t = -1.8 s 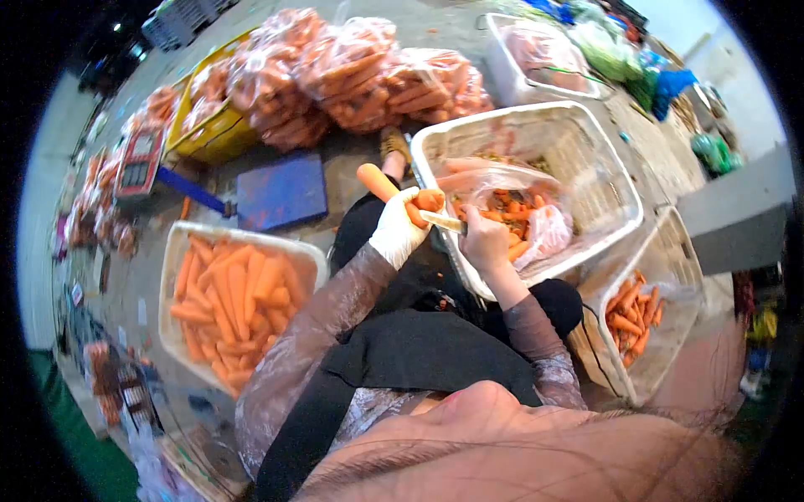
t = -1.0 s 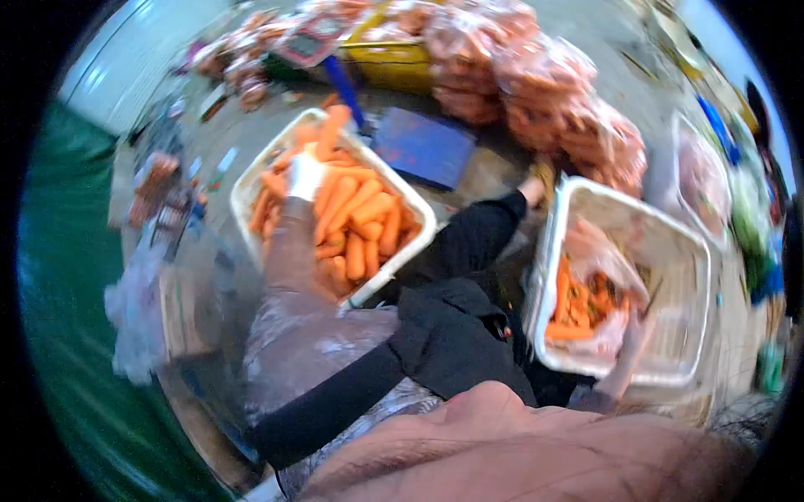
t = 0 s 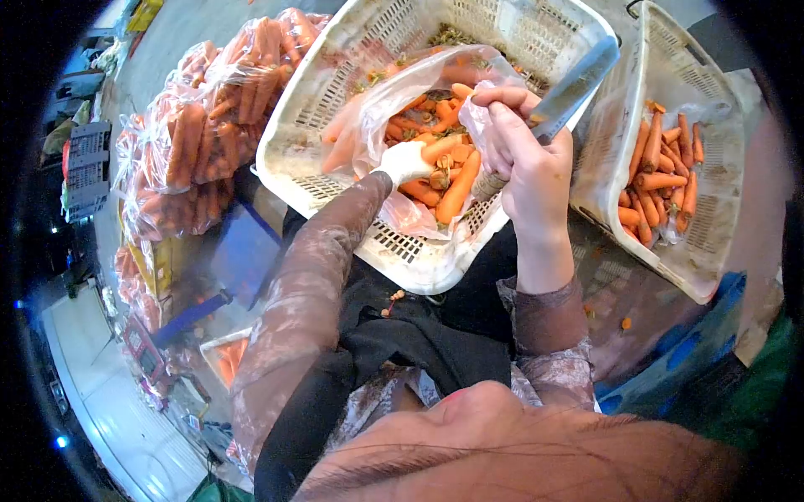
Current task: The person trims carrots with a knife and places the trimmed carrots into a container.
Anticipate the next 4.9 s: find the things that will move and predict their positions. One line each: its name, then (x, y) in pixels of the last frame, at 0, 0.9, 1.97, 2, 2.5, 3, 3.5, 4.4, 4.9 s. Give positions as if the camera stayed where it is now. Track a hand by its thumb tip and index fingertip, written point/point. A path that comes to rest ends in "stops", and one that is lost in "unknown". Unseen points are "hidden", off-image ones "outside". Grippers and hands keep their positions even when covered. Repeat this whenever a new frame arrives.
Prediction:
knife: (560, 103) (409, 129) hidden hidden (345, 208) (405, 135) (371, 195) (366, 184) hidden
pair of carrots: (450, 168) (383, 201) (292, 288) (282, 299) (301, 192) (309, 206) (322, 193) (335, 197) (378, 227)
open clear plastic bag of carrots: (427, 138) (401, 196) stops
left hand: (437, 171)/(428, 158) (389, 208)/(398, 162) (285, 291)/(283, 219) (256, 293)/(262, 225) (247, 200)/(281, 158) (259, 202)/(288, 178) (292, 189)/(327, 160) (289, 181)/(321, 154) (328, 184)/(364, 163)
right hand: (498, 103)/(480, 98) (380, 174)/(385, 158) (434, 146)/(445, 145) (421, 150)/(434, 148) (361, 212)/(373, 205) (423, 132)/(432, 125) (387, 179)/(384, 178) (380, 166)/(374, 158) (434, 129)/(438, 118)

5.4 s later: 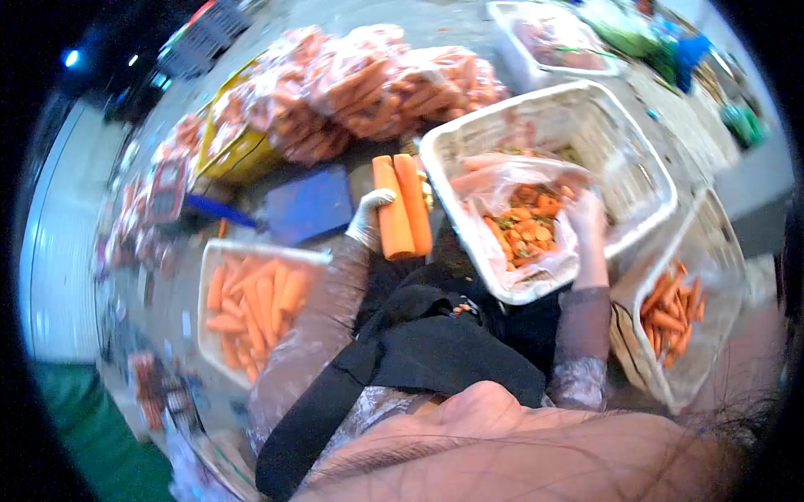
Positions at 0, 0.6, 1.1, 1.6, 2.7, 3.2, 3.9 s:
knife: hidden hidden (610, 192) (670, 217) (663, 206) (601, 186) (566, 172)
pair of carrots: (401, 207) (260, 302) hidden hidden hidden hidden hidden
pair of carrots: hidden hidden hidden (533, 174) (544, 185) (533, 185) (503, 153)
open clear plastic bag of carrots: (523, 216) (523, 216) (545, 195) (528, 209) (534, 212) stops
left hand: (390, 193)/(422, 179) (275, 327)/(257, 316) (514, 237)/(518, 235) (515, 158)/(514, 157) (549, 184)/(552, 186) (520, 161)/(541, 153) (486, 127)/(495, 118)
right hand: (565, 196)/(574, 197) (555, 205)/(560, 201) (593, 194)/(597, 194) (643, 202)/(642, 200) (640, 200)/(635, 198) (581, 186)/(581, 194) (568, 174)/(543, 153)

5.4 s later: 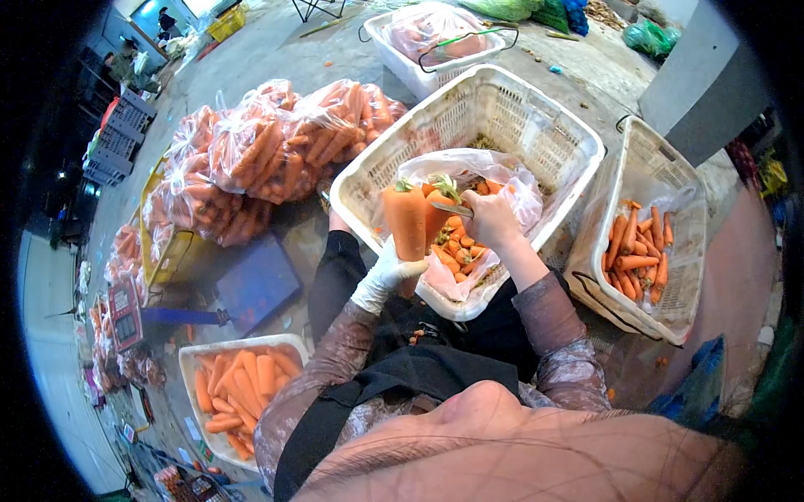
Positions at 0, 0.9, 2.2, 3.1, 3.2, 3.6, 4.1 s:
knife: (455, 210) (463, 203) hidden (423, 235) (423, 239) hidden hidden
pair of carrots: (416, 220) (422, 217) (234, 366) (377, 219) (380, 220) (359, 233) (194, 375)
left hand: (427, 263)/(425, 237) (411, 243)/(395, 200) (213, 368)/(222, 357) (356, 206)/(388, 201) (359, 206)/(390, 202) (339, 223)/(372, 213) (212, 375)/(209, 376)
right hand: (467, 210)/(467, 203) (464, 215)/(466, 208) (460, 197)/(459, 195) (429, 254)/(438, 258) (433, 256)/(441, 258) (459, 208)/(476, 221) (480, 185)/(484, 188)

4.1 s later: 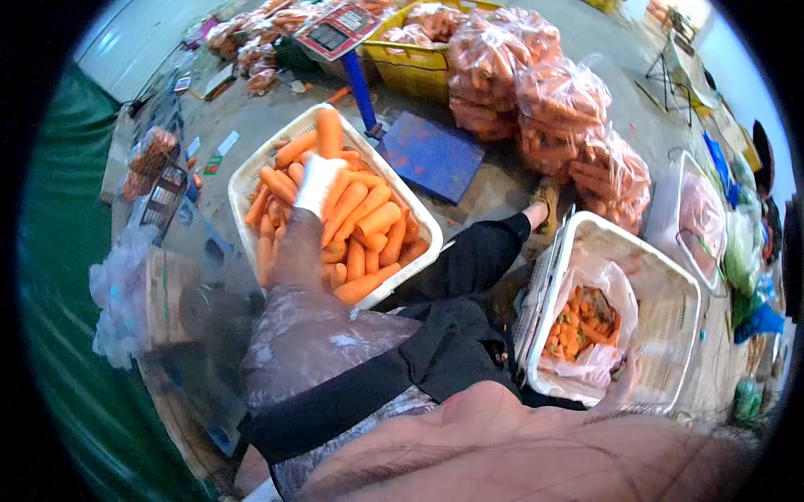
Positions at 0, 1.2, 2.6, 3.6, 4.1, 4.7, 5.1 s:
knife: hidden (658, 429) (620, 367) (628, 365) (623, 351) (622, 346) (621, 343)
pair of carrots: hidden (585, 279) (613, 312) (605, 296) (608, 336) (571, 325) (601, 282)
left hand: (341, 160)/(335, 155) (576, 285)/(571, 276) (611, 323)/(617, 316) (613, 300)/(618, 301) (588, 352)/(604, 334) (548, 357)/(571, 336) (609, 287)/(612, 280)
right hand: (633, 343)/(630, 346) (654, 416)/(643, 423) (616, 358)/(618, 366) (631, 356)/(628, 360) (627, 359)/(623, 366) (596, 365)/(595, 365) (624, 341)/(621, 351)

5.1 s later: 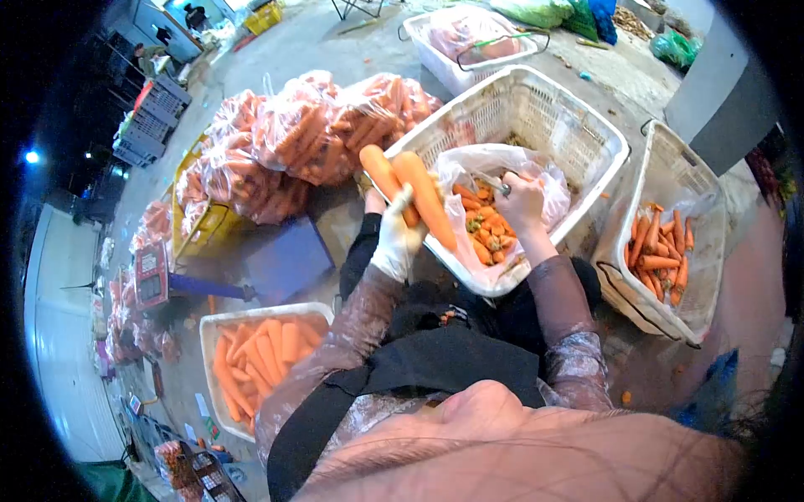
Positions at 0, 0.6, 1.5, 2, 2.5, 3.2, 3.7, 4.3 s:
knife: (498, 186) hidden hidden (597, 144) (616, 155) (615, 155) (600, 140) (526, 143)
pair of carrots: (407, 191) (404, 200) (235, 345) hidden hidden hidden hidden hidden
pair of carrots: hidden hidden hidden hidden (469, 245) (480, 258) (480, 180) (468, 190)
open clear plastic bag of carrots: (496, 211) hidden hidden (516, 173) (547, 145) (538, 164) (513, 187) (494, 203)
left hand: (409, 187)/(418, 175) (409, 187)/(429, 182) (246, 349)/(236, 341) (484, 220)/(483, 220) (467, 228)/(462, 220) (471, 255)/(474, 236) (473, 180)/(487, 180) (463, 202)/(474, 188)
right hand: (496, 182)/(506, 188) (479, 187)/(490, 195) (502, 180)/(513, 175) (561, 148)/(567, 165) (588, 154)/(590, 170) (583, 153)/(586, 170) (567, 147)/(571, 162) (509, 167)/(513, 169)

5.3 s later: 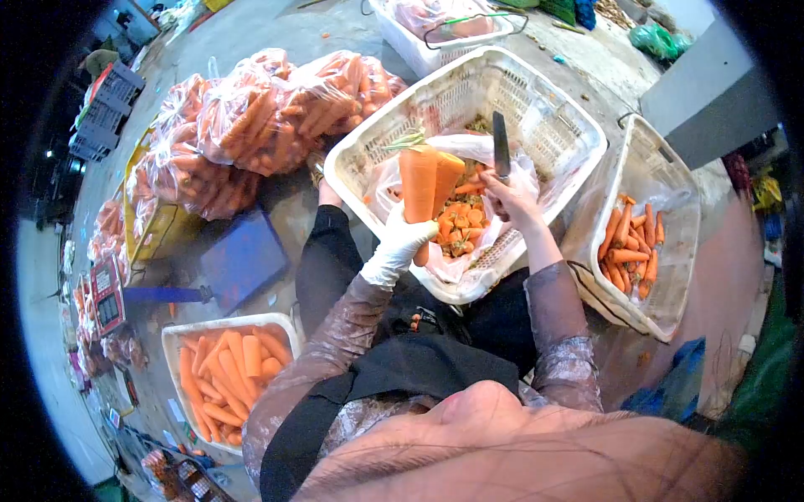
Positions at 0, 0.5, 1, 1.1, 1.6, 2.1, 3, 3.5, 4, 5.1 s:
knife: (501, 151) (476, 166) (466, 197) (468, 195) (508, 170) (429, 238) (459, 184) (471, 163) (508, 156) (597, 210)
pair of carrots: (427, 188) (434, 206) (447, 205) (448, 204) (408, 196) (405, 207) (351, 215) (200, 381) hidden hidden
left hand: (437, 225)/(431, 201) (427, 208)/(447, 189) (449, 227)/(440, 191) (450, 226)/(441, 190) (427, 212)/(428, 195) (381, 195)/(418, 191) (356, 215)/(369, 205) (182, 378)/(190, 373) (211, 346)/(192, 350) (402, 206)/(401, 194)
right hand: (482, 179)/(477, 183) (463, 197)/(472, 209) (481, 189)/(493, 201) (482, 189)/(492, 202) (521, 188)/(526, 189) (450, 208)/(466, 220) (482, 177)/(498, 178) (478, 185)/(485, 176) (494, 179)/(501, 189) (581, 213)/(576, 226)

